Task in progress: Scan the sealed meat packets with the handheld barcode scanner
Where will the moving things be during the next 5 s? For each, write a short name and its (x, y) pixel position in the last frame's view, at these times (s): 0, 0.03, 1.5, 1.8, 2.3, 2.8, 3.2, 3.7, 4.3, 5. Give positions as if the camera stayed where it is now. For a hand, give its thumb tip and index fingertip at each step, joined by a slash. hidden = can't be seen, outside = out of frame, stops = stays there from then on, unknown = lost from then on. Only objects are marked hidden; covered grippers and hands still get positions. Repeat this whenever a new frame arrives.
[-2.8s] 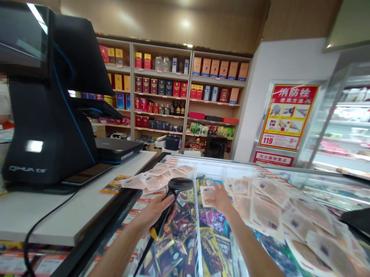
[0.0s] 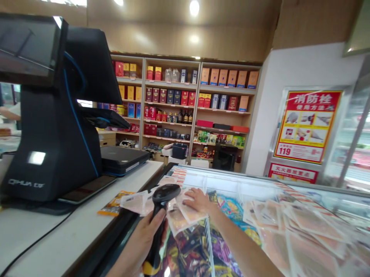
black and yellow barcode scanner: (160, 217) (160, 218) (203, 247) (216, 244) (239, 248) (190, 241) (169, 244) (171, 245) (202, 247) (193, 234)
sealed meat packet: (191, 206) (194, 210) (243, 207) (274, 203) (314, 219) (328, 228) stops
sealed meat packet: hidden hidden (250, 273) (250, 273) (250, 273) (250, 273) (213, 238) (233, 236) (256, 219) (263, 214)
sealed meat packet: (179, 220) (180, 221) (224, 275) stops
left hand: (167, 208)/(168, 222) (168, 209)/(169, 222) (212, 236)/(210, 247) (225, 232)/(223, 248) (248, 236)/(246, 255) (200, 228)/(197, 241) (179, 234)/(179, 246) (179, 234)/(179, 248) (212, 239)/(210, 252) (204, 225)/(202, 239)
right hand: (185, 202)/(185, 194) (186, 206)/(186, 197) (252, 213)/(249, 209) (284, 209)/(283, 203) (333, 226)/(342, 218) (232, 228)/(235, 220) (206, 228)/(208, 206) (223, 215)/(223, 213) (250, 207)/(250, 206) (262, 207)/(266, 204)

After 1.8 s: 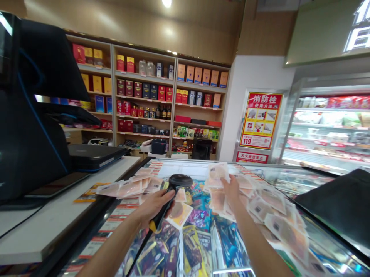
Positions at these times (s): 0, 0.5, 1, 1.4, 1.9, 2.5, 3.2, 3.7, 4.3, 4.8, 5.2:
black and yellow barcode scanner: (170, 198) (184, 197) (154, 200) (138, 204) (139, 204) (159, 199) (156, 197) (138, 202) (136, 205) (152, 199) (161, 195)
sealed meat packet: (219, 175) (242, 181) stops
sealed meat packet: (180, 195) (180, 195) (180, 195) (169, 195) (182, 193) (200, 182) (211, 183) (214, 186) (214, 186) hidden hidden
sealed meat packet: (179, 213) (179, 213) (179, 213) (179, 213) (179, 213) (179, 213) (179, 213) (179, 213) (180, 208) (198, 185) (204, 182)
left hand: (175, 190)/(176, 200) (189, 189)/(189, 201) (160, 191)/(160, 200) (145, 197)/(146, 206) (145, 197)/(146, 207) (165, 193)/(165, 202) (163, 189)/(163, 199) (146, 195)/(146, 206) (141, 199)/(144, 209) (158, 193)/(159, 203) (166, 188)/(166, 198)
right hand: (224, 178)/(226, 174) (249, 183)/(255, 178) (190, 195)/(194, 191) (174, 200)/(177, 186) (186, 189)/(187, 189) (204, 180)/(206, 180) (214, 180)/(218, 178) (197, 188)/(199, 188) (186, 198)/(185, 197) (204, 179)/(204, 180) (209, 178)/(210, 179)

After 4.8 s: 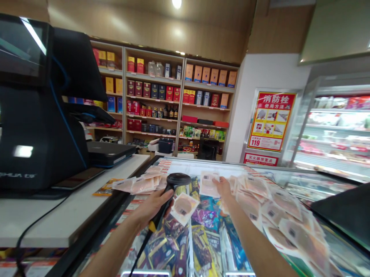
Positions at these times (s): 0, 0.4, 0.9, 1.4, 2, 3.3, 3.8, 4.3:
black and yellow barcode scanner: (168, 196) (175, 193) (176, 193) (173, 192) (149, 199) (173, 197) (176, 195) (142, 196)
sealed meat packet: (209, 185) (215, 182) (216, 182) (217, 181) (217, 188) hidden hidden hidden
sealed meat packet: (184, 209) (184, 209) (184, 209) (184, 209) (184, 209) hidden (218, 180) hidden
left hand: (173, 190)/(173, 200) (181, 186)/(179, 196) (181, 188)/(181, 196) (178, 186)/(177, 195) (157, 193)/(156, 203) (179, 190)/(179, 200) (182, 189)/(181, 198) (148, 189)/(149, 200)
right hand: (214, 179)/(214, 180) (219, 179)/(220, 179) (221, 178)/(222, 179) (222, 176)/(224, 176) (219, 181)/(218, 177) unknown

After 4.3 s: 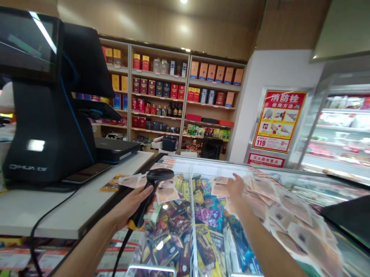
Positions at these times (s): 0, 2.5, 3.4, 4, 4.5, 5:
black and yellow barcode scanner: (149, 193) (152, 196) (167, 195) (183, 197) (176, 193) (159, 196)
sealed meat packet: hidden (182, 200) (196, 190) (216, 183) (224, 181) (225, 185)
left hand: (155, 186)/(155, 197) (158, 189)/(158, 199) (172, 187)/(173, 197) (188, 189)/(189, 198) (182, 187)/(181, 195) (166, 189)/(164, 198)

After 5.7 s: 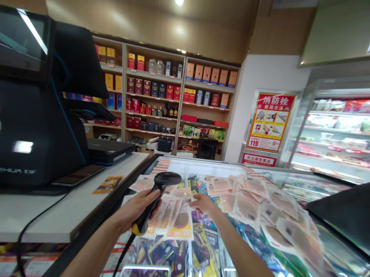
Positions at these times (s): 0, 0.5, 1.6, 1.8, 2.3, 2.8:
black and yellow barcode scanner: (156, 198) (172, 195) (170, 194) (166, 193) (153, 191) (152, 193)
sealed meat packet: (184, 197) (208, 180) (222, 177) (222, 181) stops
left hand: (161, 189)/(160, 201) (177, 188)/(177, 195) (176, 186)/(174, 195) (171, 185)/(171, 193) (160, 183)/(160, 192) (158, 185)/(159, 193)
right hand: (191, 205)/(190, 200) (216, 186)/(215, 185) (231, 178)/(230, 175) (230, 181)/(229, 177) (182, 197)/(188, 205) unknown

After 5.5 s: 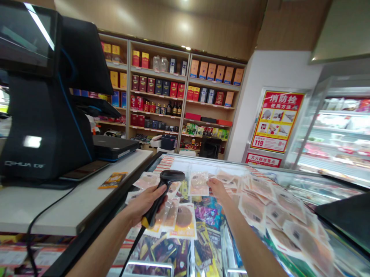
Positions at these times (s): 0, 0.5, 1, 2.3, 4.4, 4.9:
black and yellow barcode scanner: (162, 194) (175, 190) (178, 189) (128, 195) (165, 188) (154, 193)
sealed meat packet: (199, 184) (211, 180) (222, 176) (223, 179) hidden hidden
sealed meat packet: hidden hidden hidden (166, 180) (248, 183) hidden
left hand: (167, 186)/(167, 195) (180, 183)/(179, 192) (184, 181)/(184, 190) (136, 187)/(136, 199) (171, 179)/(169, 189) (160, 184)/(159, 194)

